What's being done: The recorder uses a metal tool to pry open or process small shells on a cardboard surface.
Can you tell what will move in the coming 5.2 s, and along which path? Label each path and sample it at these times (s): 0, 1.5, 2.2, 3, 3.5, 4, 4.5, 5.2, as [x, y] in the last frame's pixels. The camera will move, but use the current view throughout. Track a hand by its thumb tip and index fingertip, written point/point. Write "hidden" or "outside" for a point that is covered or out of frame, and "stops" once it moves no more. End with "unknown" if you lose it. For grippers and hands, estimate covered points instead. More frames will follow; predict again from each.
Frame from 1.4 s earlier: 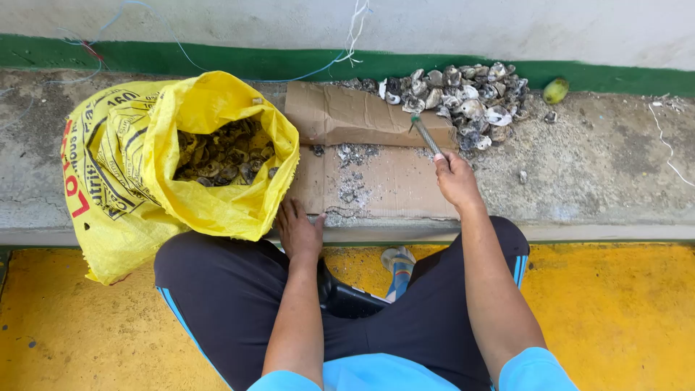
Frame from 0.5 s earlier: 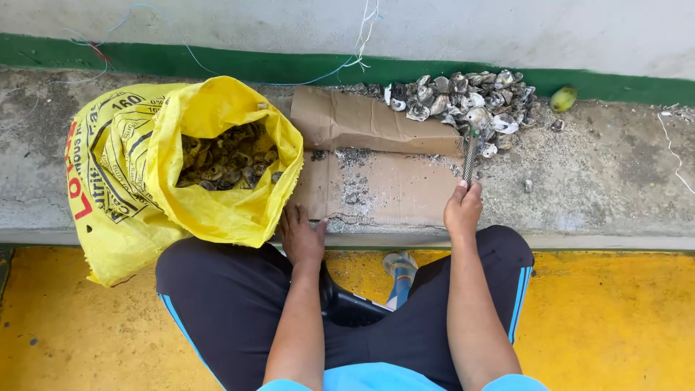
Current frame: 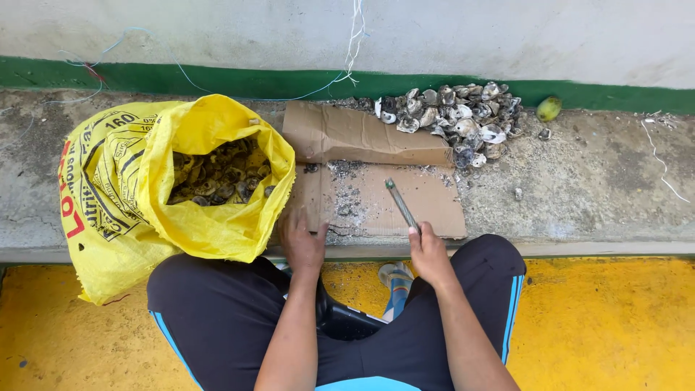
small dark oyster shell: hidden hidden hidden hidden hidden [351, 198] [364, 211] hidden
left hand: [328, 225]/[303, 207] [235, 201]/[219, 185] [259, 205]/[225, 178] [246, 191]/[240, 179] [264, 161]/[269, 162] [335, 192]/[329, 181] [332, 188]/[327, 177] [370, 205]/[369, 181]

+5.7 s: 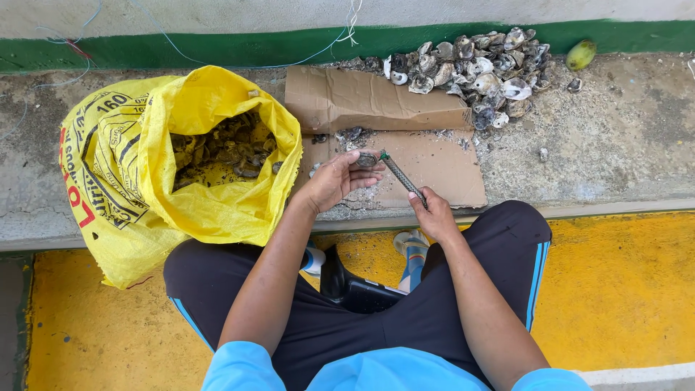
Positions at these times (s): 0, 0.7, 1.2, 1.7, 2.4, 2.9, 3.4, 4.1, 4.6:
left hand: [355, 151]/[378, 153] [347, 151]/[365, 146] [348, 152]/[366, 150] [349, 150]/[369, 147] [349, 151]/[369, 156] [353, 152]/[370, 149] [366, 160]/[369, 144] [349, 145]/[357, 145] [350, 146]/[359, 151]
right hand: [411, 195]/[414, 197] [425, 191]/[416, 204] [420, 192]/[416, 205] [423, 192]/[419, 205] [420, 193]/[418, 202] [416, 195]/[412, 207] [423, 192]/[412, 207] [418, 199]/[411, 212] [415, 198]/[416, 202]

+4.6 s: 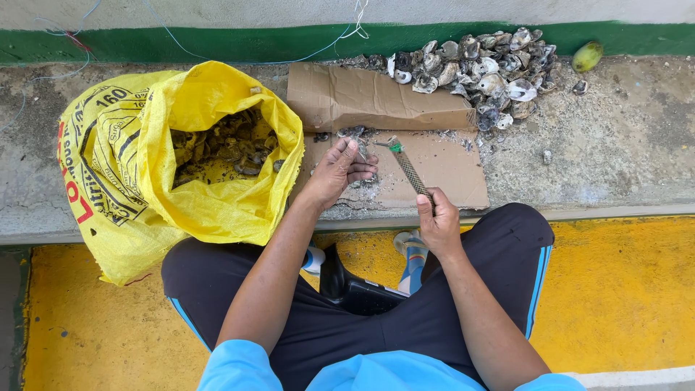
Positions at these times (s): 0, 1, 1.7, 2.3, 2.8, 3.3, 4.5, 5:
metal rod tool with green tip and nail: [408, 168] [408, 169] [405, 169] [405, 168] [399, 174] [390, 185] [414, 162] [413, 163]
round oyster shell, dark outside and white inside: [357, 151] [359, 152] [359, 150] [358, 148] [354, 150] [357, 149] [372, 156] [354, 151]
left hand: [354, 143]/[362, 148] [349, 141]/[365, 144] [348, 138]/[364, 142] [347, 138]/[364, 140] [346, 138]/[360, 139] [350, 140]/[362, 140] [361, 156]/[374, 145] [346, 147]/[361, 140]
right hand: [418, 197]/[419, 201] [420, 198]/[417, 207] [416, 198]/[414, 204] [420, 196]/[414, 209] [415, 200]/[411, 213] [406, 206]/[406, 213] [427, 188]/[420, 202] [428, 188]/[420, 202]

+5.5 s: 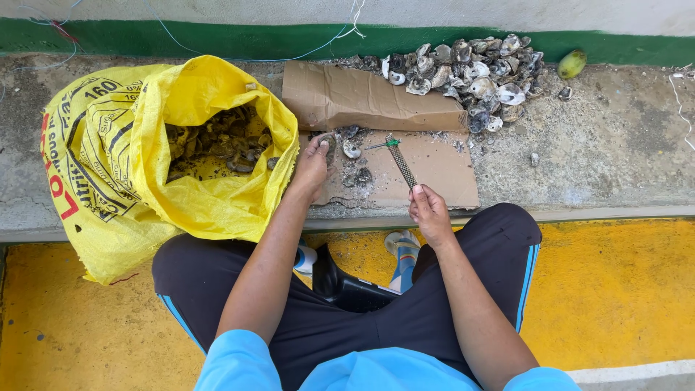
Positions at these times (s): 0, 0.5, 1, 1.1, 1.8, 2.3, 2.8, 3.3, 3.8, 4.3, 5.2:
metal rod tool with green tip and nail: [403, 164] [411, 184] [393, 207] [392, 210] [396, 201] [385, 224] [375, 228] [372, 231] [371, 234] [383, 229] [375, 238]
gray-white oyster shell: [324, 147] [361, 175] [366, 194] [367, 193] [363, 188] [359, 211] [350, 217] stops
left hand: [325, 143]/[332, 137] [361, 176]/[361, 165] [369, 211]/[367, 182] [369, 211]/[367, 182] [356, 188]/[358, 185] [354, 217]/[349, 213] [344, 221]/[346, 224] [345, 222]/[336, 219] [344, 219]/[335, 216] [345, 220]/[332, 218] [345, 223]/[334, 223]
right hand: [417, 186]/[410, 201] [418, 210]/[413, 218] [407, 231]/[400, 239] [402, 236]/[397, 245] [411, 225]/[400, 233] [398, 250]/[398, 255] [390, 252]/[396, 252] [387, 253]/[393, 252] [388, 256]/[392, 251] [394, 254]/[396, 253] [389, 262]/[395, 258]

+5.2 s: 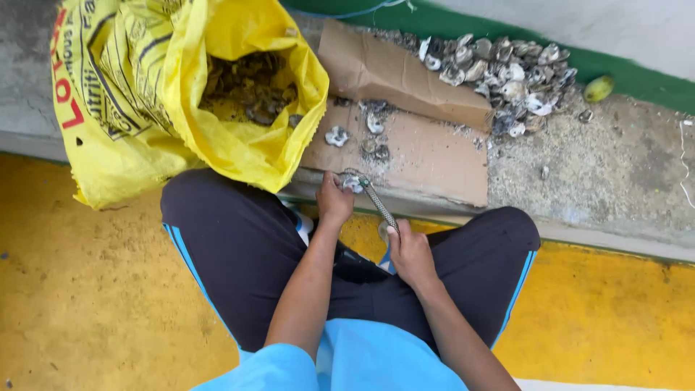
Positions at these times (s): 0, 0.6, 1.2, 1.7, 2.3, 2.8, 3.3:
metal rod tool with green tip and nail: [380, 204] [379, 200] [387, 192] [385, 194] [434, 183] [490, 244] [520, 235]
gray-white oyster shell: [351, 184] [351, 181] [353, 180] [353, 180] [355, 185] [384, 184] hidden
left hand: [349, 186]/[339, 184] [351, 184]/[338, 181] [352, 184]/[340, 182] [351, 184]/[338, 182] [354, 173]/[355, 177] [383, 178]/[380, 179] [423, 143]/[420, 128]
right hand: [390, 229]/[395, 228] [394, 222]/[396, 214] [405, 216]/[398, 219] [401, 219]/[398, 219] [449, 219]/[436, 218] [514, 257]/[495, 265] [530, 254]/[513, 265]

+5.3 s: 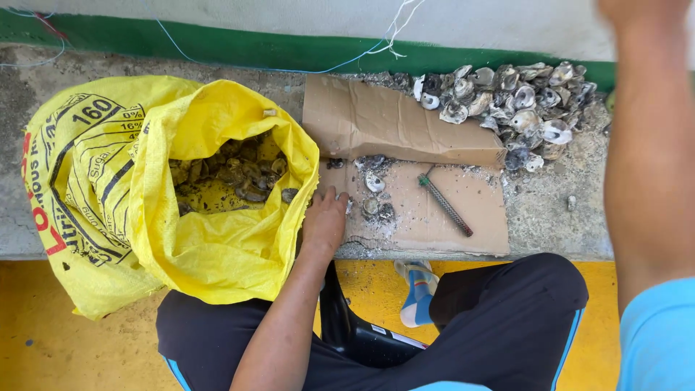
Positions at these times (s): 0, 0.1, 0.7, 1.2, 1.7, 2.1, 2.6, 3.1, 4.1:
metal rod tool with green tip and nail: [445, 204] [445, 204] [433, 205] [398, 272] [388, 290] [384, 287] [389, 294] stops
white ridged oyster shell: [346, 205] [348, 200] [358, 219] [356, 242] [353, 251] stops
left hand: [334, 213]/[342, 196] [338, 214]/[343, 193] [357, 235]/[359, 203] [351, 257]/[355, 227] [345, 267]/[359, 238] [352, 266]/[359, 238] [354, 266]/[360, 237] [360, 261]/[350, 242] [362, 265]/[350, 240]

